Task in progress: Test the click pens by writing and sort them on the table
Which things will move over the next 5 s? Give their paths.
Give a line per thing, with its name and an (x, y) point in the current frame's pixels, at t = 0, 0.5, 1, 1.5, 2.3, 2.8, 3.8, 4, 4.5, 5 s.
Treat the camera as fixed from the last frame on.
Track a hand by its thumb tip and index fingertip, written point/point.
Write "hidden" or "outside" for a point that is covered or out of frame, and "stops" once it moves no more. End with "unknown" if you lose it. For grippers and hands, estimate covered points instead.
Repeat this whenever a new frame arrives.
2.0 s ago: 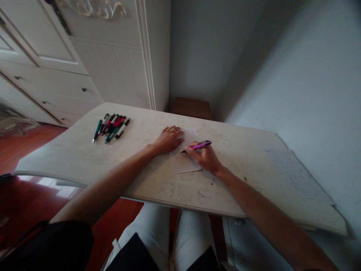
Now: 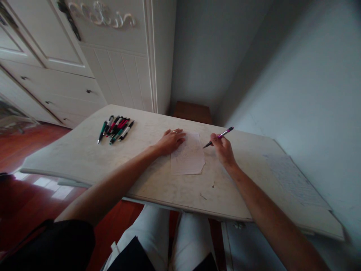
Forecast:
purple click pen: (219, 137) (235, 136) (228, 136) (208, 140) (192, 152) (196, 153) (205, 151) (206, 151) (205, 149) (216, 145)
left hand: (183, 139)/(186, 135) (165, 127)/(170, 131) (159, 129)/(165, 130) (165, 133)/(169, 135) (174, 136)/(174, 134) (178, 138)/(175, 135) stops
right hand: (212, 134)/(212, 143) (229, 129)/(228, 135) (224, 134)/(236, 129) (206, 144)/(216, 125) (188, 160)/(196, 137) (192, 160)/(199, 137) (200, 156)/(206, 136) (201, 155)/(207, 135) (199, 154)/(207, 138) (211, 147)/(225, 129)

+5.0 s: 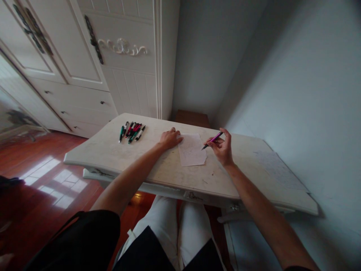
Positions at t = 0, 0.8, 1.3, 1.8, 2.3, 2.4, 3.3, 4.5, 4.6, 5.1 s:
purple click pen: (213, 141) (206, 145) (207, 146) (208, 144) (209, 142) (210, 143) (209, 144) (209, 146) (210, 145) (231, 145)
torn sheet of lined paper: (191, 151) (191, 151) (191, 151) (184, 150) (181, 149) (182, 149) (181, 152) (186, 156) (189, 156) (190, 158)
left hand: (182, 138)/(179, 135) (181, 137)/(180, 136) (179, 136)/(178, 136) (179, 137)/(178, 137) (174, 137)/(177, 135) (175, 138)/(175, 136) (183, 135)/(182, 131) (179, 136)/(180, 134) stops
right hand: (209, 143)/(219, 129) (205, 145)/(209, 133) (204, 143)/(209, 134) (205, 144)/(211, 134) (207, 141)/(212, 133) (207, 141)/(213, 133) (206, 143)/(214, 131) (207, 141)/(209, 136) (208, 141)/(210, 136) (230, 144)/(229, 145)

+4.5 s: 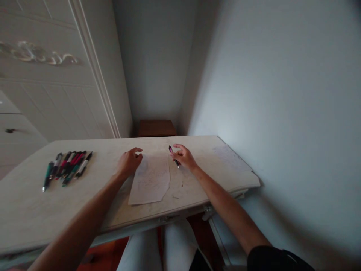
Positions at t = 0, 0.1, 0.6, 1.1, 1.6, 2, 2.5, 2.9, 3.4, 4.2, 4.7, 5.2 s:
purple click pen: (174, 157) (175, 156) (195, 150) (200, 152) (202, 155) stops
white and black click pen: (83, 165) (83, 165) (83, 165) (83, 165) (83, 165) (83, 165) (86, 165) (151, 153) (157, 149) (160, 149) (159, 149) (157, 152)
left hand: (141, 155)/(142, 152) (140, 156)/(142, 153) (142, 157)/(144, 155) (141, 157)/(143, 155) (115, 167)/(117, 163) (87, 173)/(81, 174) (87, 170)/(81, 173) (140, 150)/(139, 152) (145, 148)/(146, 146) (149, 152)/(149, 150) (147, 152)/(147, 155) (143, 148)/(142, 162)
right hand: (170, 154)/(172, 147) (171, 153)/(173, 147) (194, 149)/(193, 150) (200, 146)/(200, 152) (167, 155)/(174, 162) (152, 158)/(162, 165) (160, 154)/(171, 163) (175, 139)/(179, 153) (172, 141)/(177, 155) (171, 143)/(178, 152) (170, 143)/(177, 153) (168, 145)/(174, 156)

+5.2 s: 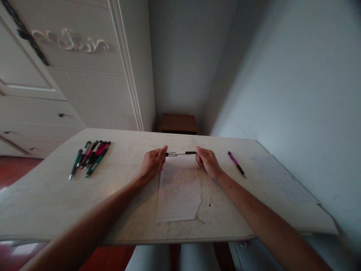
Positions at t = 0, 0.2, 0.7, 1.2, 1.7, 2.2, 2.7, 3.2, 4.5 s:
white and black click pen: (181, 154) (183, 153) (185, 150) (184, 151) (185, 150) (181, 167) (179, 165) (180, 164) (179, 159)
left hand: (166, 147)/(164, 163) (168, 149)/(166, 162) (169, 152)/(167, 153) (166, 149)/(167, 158) (169, 151)/(168, 156) (178, 162)/(174, 160) (175, 170)/(178, 165) (173, 165)/(173, 161) (173, 160)/(173, 156)
right hand: (197, 147)/(201, 162) (198, 145)/(202, 159) (200, 144)/(205, 157) (200, 145)/(204, 157) (200, 144)/(205, 157) (199, 145)/(204, 158) (195, 153)/(193, 152) (208, 153)/(200, 153) (206, 154)/(201, 152)

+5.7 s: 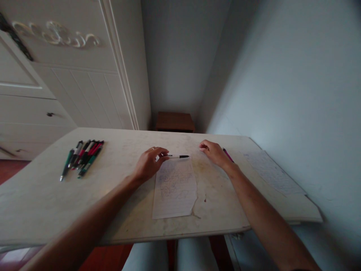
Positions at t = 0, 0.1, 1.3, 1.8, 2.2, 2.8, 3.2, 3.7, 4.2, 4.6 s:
left hand: (168, 156)/(168, 154) (168, 156)/(168, 154) (169, 153)/(169, 153) (167, 152)/(167, 156) (168, 152)/(165, 150) (169, 155)/(166, 147) (165, 150)/(162, 156) (164, 150)/(161, 158) (166, 152)/(161, 161) (169, 157)/(166, 150)
right hand: (201, 149)/(199, 149) (202, 150)/(199, 150) (185, 154)/(186, 161) (186, 152)/(188, 160) stops

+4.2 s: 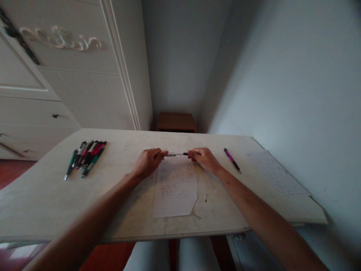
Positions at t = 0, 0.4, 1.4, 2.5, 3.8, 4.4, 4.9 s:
white and black click pen: (178, 154) (178, 153) (166, 150) (164, 152) (163, 150) (163, 150) (170, 149)
black pen grip section: hidden hidden (197, 151) (201, 150) (200, 149) (200, 147) (206, 144)
thin pen ink refill: hidden hidden (191, 153) (184, 160) stops
left hand: (167, 152)/(162, 161) (169, 157)/(166, 150) (160, 150)/(162, 149) (159, 154)/(160, 153) (158, 153)/(160, 150) (159, 154)/(162, 151) (170, 161)/(170, 159)
right hand: (187, 151)/(189, 160) (188, 150)/(189, 159) (200, 149)/(198, 153) (202, 150)/(198, 150) (207, 148)/(202, 140) (204, 149)/(199, 144) (207, 147)/(204, 136)

